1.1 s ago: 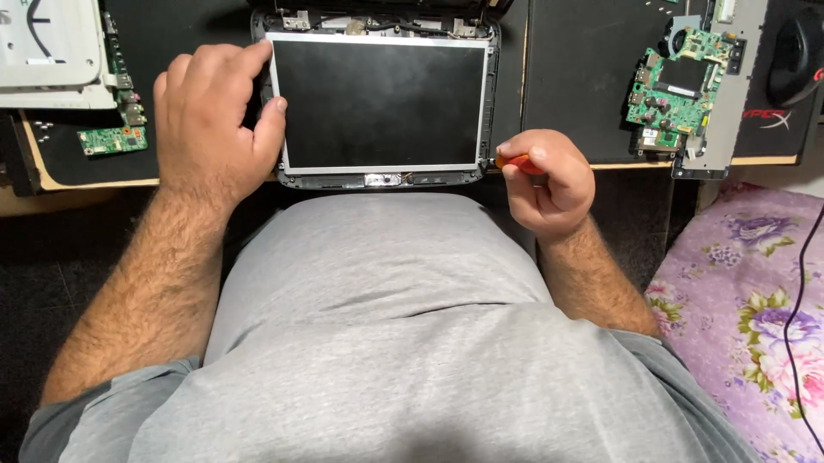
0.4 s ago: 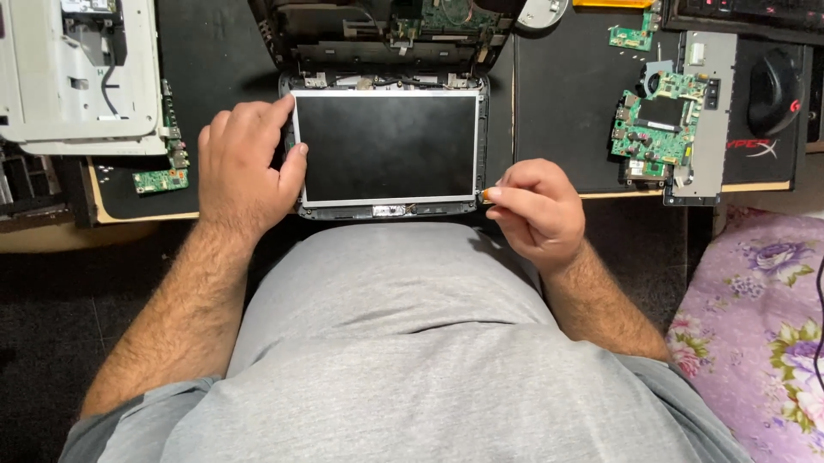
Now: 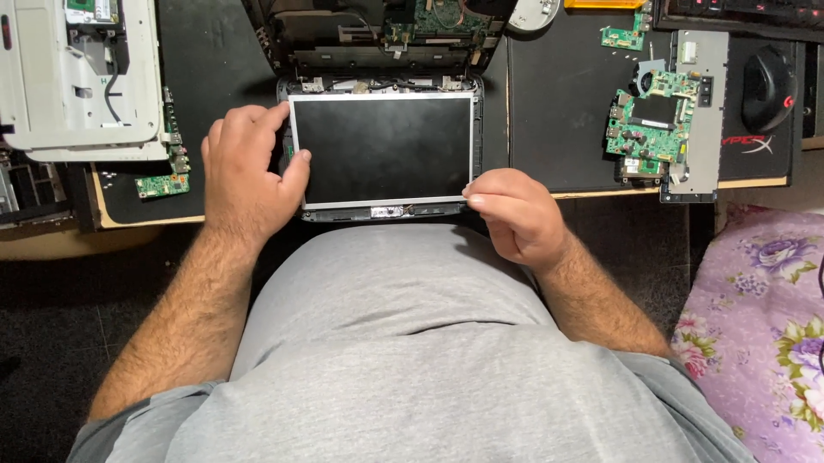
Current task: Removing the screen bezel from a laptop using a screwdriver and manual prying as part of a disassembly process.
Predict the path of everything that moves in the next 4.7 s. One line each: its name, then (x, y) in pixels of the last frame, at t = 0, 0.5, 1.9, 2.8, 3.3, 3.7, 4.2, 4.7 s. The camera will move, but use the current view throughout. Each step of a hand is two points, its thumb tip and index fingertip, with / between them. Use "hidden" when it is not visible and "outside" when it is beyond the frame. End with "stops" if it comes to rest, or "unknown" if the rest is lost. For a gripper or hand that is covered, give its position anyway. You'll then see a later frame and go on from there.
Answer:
left hand: (305, 157)/(287, 110) (449, 225)/(464, 184) (498, 206)/(496, 202) (451, 207)/(456, 181) (457, 200)/(456, 187) (459, 199)/(458, 186) (459, 200)/(464, 184) (463, 198)/(468, 186)
right hand: (487, 211)/(466, 199) (497, 198)/(489, 186) (500, 202)/(494, 185) (489, 196)/(489, 188) (490, 192)/(492, 172) (496, 191)/(494, 175) (496, 193)/(493, 180) (504, 196)/(503, 187)

